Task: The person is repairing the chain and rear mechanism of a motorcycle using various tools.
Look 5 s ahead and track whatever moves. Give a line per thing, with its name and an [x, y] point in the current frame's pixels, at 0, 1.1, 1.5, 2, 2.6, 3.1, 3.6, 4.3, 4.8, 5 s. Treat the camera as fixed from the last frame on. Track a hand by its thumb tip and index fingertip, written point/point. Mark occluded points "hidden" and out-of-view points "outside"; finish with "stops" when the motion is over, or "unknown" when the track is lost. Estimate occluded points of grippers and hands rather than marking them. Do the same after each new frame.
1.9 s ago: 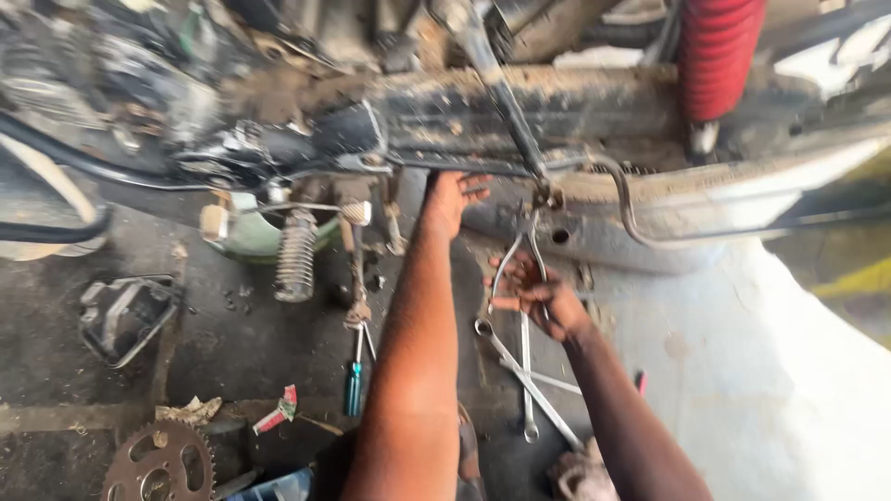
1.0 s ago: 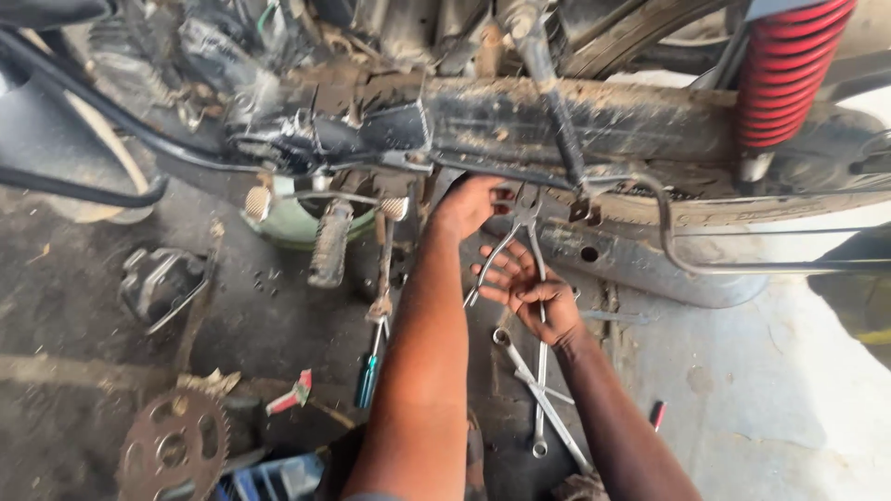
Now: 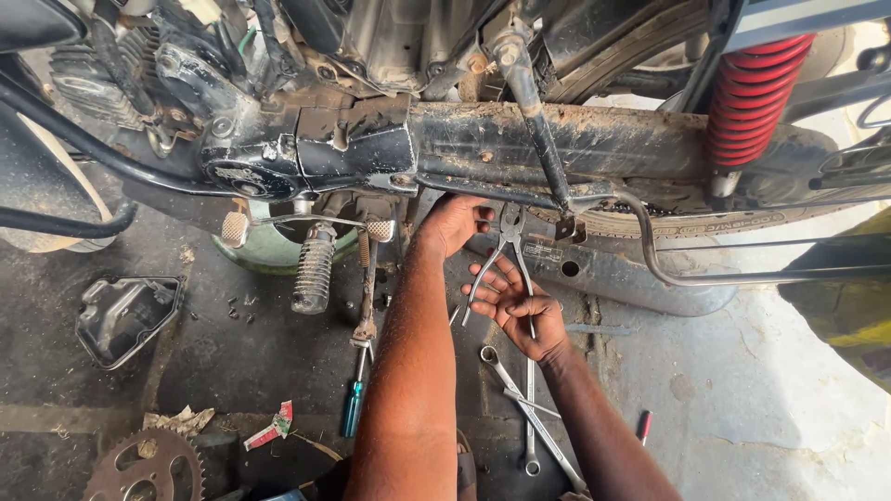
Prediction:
steel combination pliers: [508, 242] [475, 251] [463, 254] [520, 231] [520, 234] [519, 235] [574, 283] [561, 255] [630, 343] [566, 226]
left hand: [486, 193]/[488, 191] [464, 190]/[468, 179] [411, 202]/[428, 203] [498, 186]/[506, 189] [497, 189]/[499, 191] [495, 194]/[501, 195] [500, 219]/[495, 226] [540, 290]/[563, 280] [489, 258]/[517, 241] [495, 275]/[524, 262]
right hand: [518, 310]/[488, 251] [502, 280]/[490, 244] [482, 337]/[439, 283] [526, 307]/[493, 251] [530, 308]/[493, 255] [531, 304]/[492, 251] [562, 304]/[550, 276] [533, 315]/[523, 287] [635, 385]/[618, 371] [555, 281]/[539, 265]

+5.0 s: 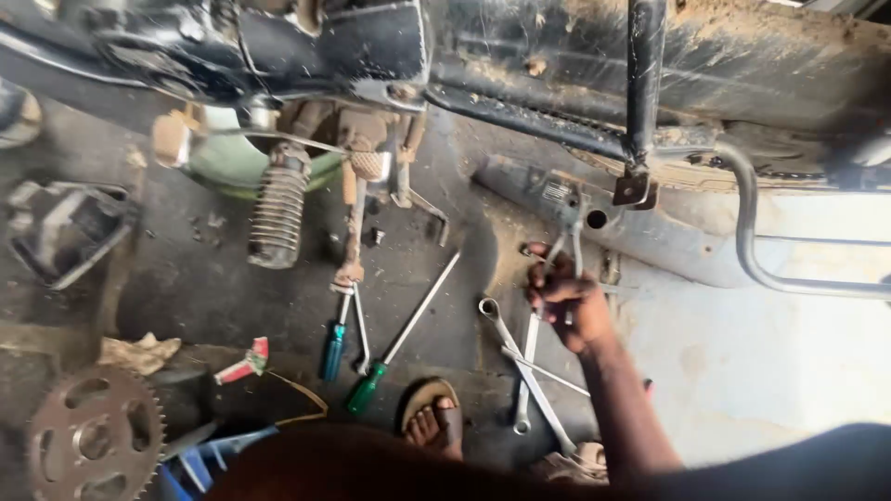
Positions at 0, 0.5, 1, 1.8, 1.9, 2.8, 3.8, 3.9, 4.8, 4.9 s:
steel combination pliers: [571, 234] [516, 260] [521, 235] [520, 224] [521, 225] [519, 231] [514, 254] [524, 255] [505, 236] [505, 236]
motorcycle drive chain: hidden [525, 187] [528, 180] [524, 171] [526, 171] hidden [500, 192] [499, 191] [553, 185] [552, 184]
left hand: [567, 393]/[583, 343] [488, 206]/[489, 199] [497, 186]/[508, 176] [492, 163]/[498, 179] [492, 164]/[499, 179] [492, 176]/[509, 177] [478, 189]/[490, 189] [472, 189]/[482, 192] [480, 178]/[497, 177] [479, 177]/[498, 177]
right hand: [553, 296]/[534, 274] [513, 340]/[480, 282] [536, 316]/[477, 263] [536, 300]/[479, 250] [537, 304]/[479, 252] [536, 310]/[478, 258] [493, 313]/[478, 274] [507, 306]/[487, 269] [520, 312]/[460, 262] [518, 313]/[460, 263]

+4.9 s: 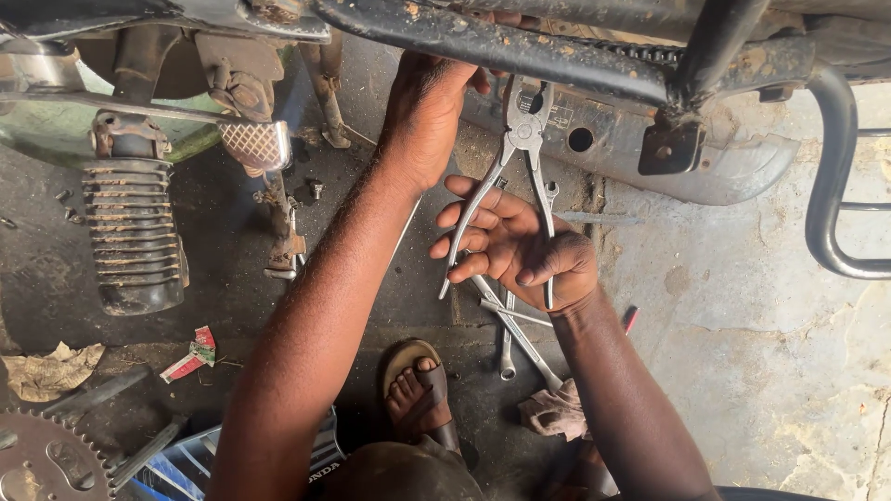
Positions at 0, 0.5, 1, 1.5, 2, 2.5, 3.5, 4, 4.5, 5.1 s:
steel combination pliers: [521, 149] [521, 149] [520, 152] [534, 146] [538, 157] [540, 167] [546, 189] stops
motorcycle drive chain: [613, 47] [614, 51] [615, 55] [548, 33] [512, 46] [559, 27] hidden hidden hidden [534, 22]
left hand: [474, 41]/[511, 30] [476, 45]/[512, 33] [476, 50]/[510, 36] [474, 48]/[490, 52] [447, 53]/[467, 32] [551, 56]/[537, 61] [527, 31]/[534, 57] [535, 41]/[539, 68] [538, 53]/[545, 77] [516, 59]/[512, 67]
right hand: [536, 284]/[450, 188] [535, 286]/[448, 186] [537, 286]/[447, 189] [570, 255]/[471, 184] [516, 241]/[489, 188] [528, 260]/[497, 201] [532, 274]/[504, 211] stops

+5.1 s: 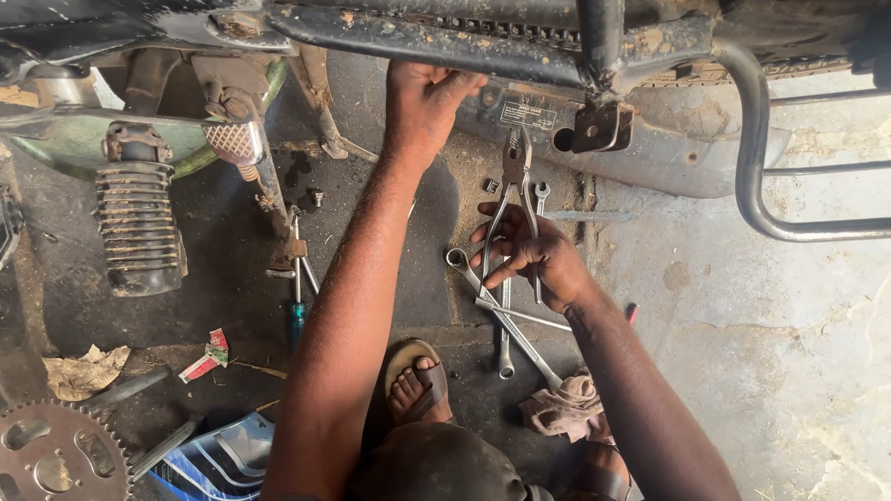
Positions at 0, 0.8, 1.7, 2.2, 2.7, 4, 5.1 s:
steel combination pliers: [515, 184] [509, 186] [518, 168] [533, 184] [530, 192] [495, 171] [492, 129]
motorcycle drive chain: [494, 28] hidden [486, 26] [478, 21] [470, 15] hidden hidden
left hand: [480, 63]/[480, 71] [482, 43]/[499, 75] [484, 72]/[482, 74] [496, 45]/[487, 44] [477, 45]/[462, 62] [481, 36]/[471, 55] [477, 47]/[472, 48]
right hand: [506, 263]/[480, 208] [508, 265]/[478, 209] [510, 257]/[488, 197] [524, 270]/[499, 228] [518, 281]/[500, 214] [485, 258]/[472, 200] [468, 223]/[467, 167]

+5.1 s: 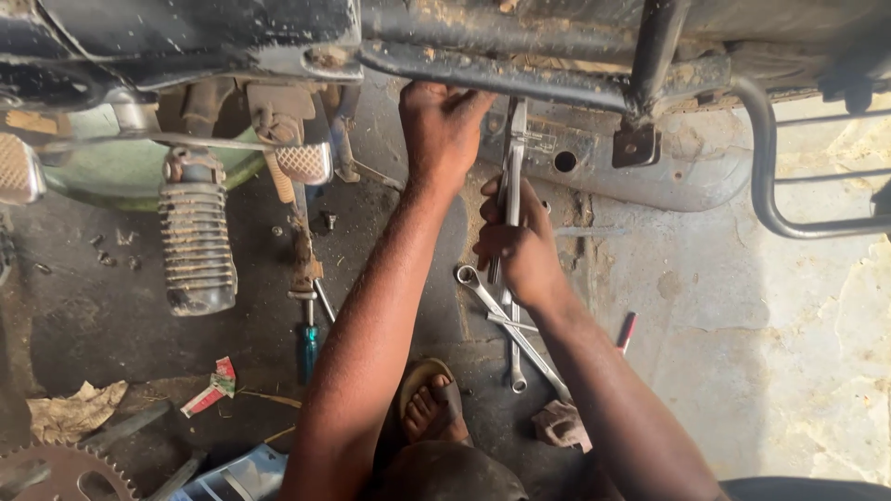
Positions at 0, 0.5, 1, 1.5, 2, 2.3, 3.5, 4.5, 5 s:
steel combination pliers: [515, 156] [493, 184] [452, 237] [455, 225] [455, 225] [455, 225] [444, 238] [483, 280] [517, 316]
motorcycle drive chain: hidden [519, 71] [512, 68] [504, 65] [506, 66] [496, 79] hidden [493, 83] hidden
left hand: [496, 81]/[490, 82] [488, 96]/[454, 95] [490, 76]/[472, 88] [498, 86]/[479, 92] [481, 75]/[472, 102] [482, 91]/[467, 102] [450, 71]/[442, 77] [443, 87]/[444, 75] [451, 99]/[448, 86]
right hand: [494, 242]/[488, 190] [489, 253]/[473, 194] [465, 282]/[455, 263] [536, 64]/[521, 65] [535, 53]/[522, 54] [521, 61]/[514, 71] [457, 280]/[479, 246] [489, 167]/[481, 172] [480, 169]/[473, 172]

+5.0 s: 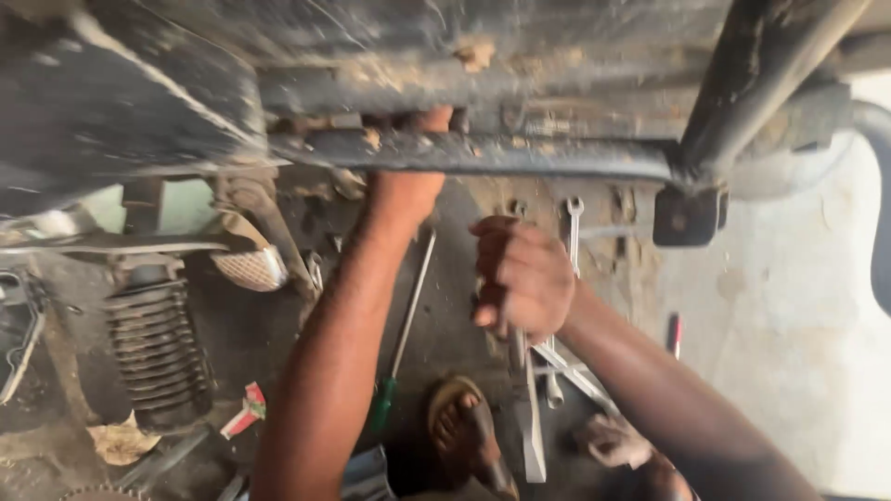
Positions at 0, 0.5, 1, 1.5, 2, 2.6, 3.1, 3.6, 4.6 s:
steel combination pliers: [523, 397] [532, 127] [469, 316] [498, 307] stops
motorcycle drive chain: hidden hidden hidden hidden [549, 69] [590, 129] [596, 136] [592, 144] [619, 154]
left hand: [446, 106]/[442, 89] [420, 121]/[424, 113] [396, 98]/[396, 124] [406, 137]/[403, 161] [509, 145]/[498, 141] [505, 164]/[518, 164] [518, 151]/[523, 161] [519, 150]/[520, 170] [530, 234]/[547, 221]
right hand: [489, 178]/[481, 180] [479, 216]/[489, 204] [464, 327]/[466, 296] [752, 107]/[766, 66] [662, 101]/[671, 85] [562, 138]/[568, 127] [552, 154]/[561, 139] [533, 171]/[562, 141] [579, 165]/[561, 166]

